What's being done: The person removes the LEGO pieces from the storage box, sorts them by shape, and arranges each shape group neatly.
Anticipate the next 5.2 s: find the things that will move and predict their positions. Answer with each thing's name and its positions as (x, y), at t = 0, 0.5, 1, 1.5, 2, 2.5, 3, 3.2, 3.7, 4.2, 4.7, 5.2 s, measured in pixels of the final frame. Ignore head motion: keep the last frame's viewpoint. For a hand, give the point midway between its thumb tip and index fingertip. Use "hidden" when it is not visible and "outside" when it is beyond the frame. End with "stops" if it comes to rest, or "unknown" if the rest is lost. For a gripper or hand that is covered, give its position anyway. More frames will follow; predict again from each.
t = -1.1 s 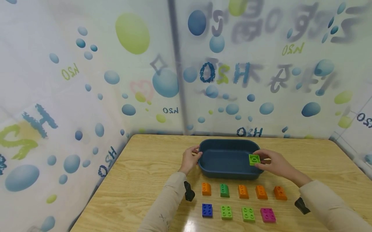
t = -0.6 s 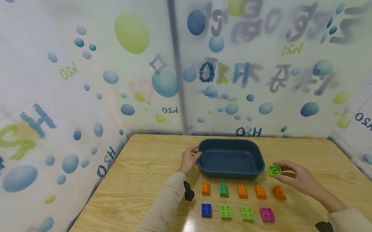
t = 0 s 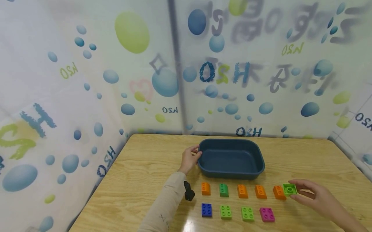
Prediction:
lime green square LEGO brick: (289, 189) (292, 207) (288, 212) (287, 214) (287, 213) (286, 214) (285, 208) (284, 208) (284, 208) (286, 211) stops
right hand: (287, 188) (288, 205) (284, 212) (281, 214) (279, 213) (275, 214) (276, 209) (276, 208) (279, 209) (281, 212) (279, 213) (280, 210)

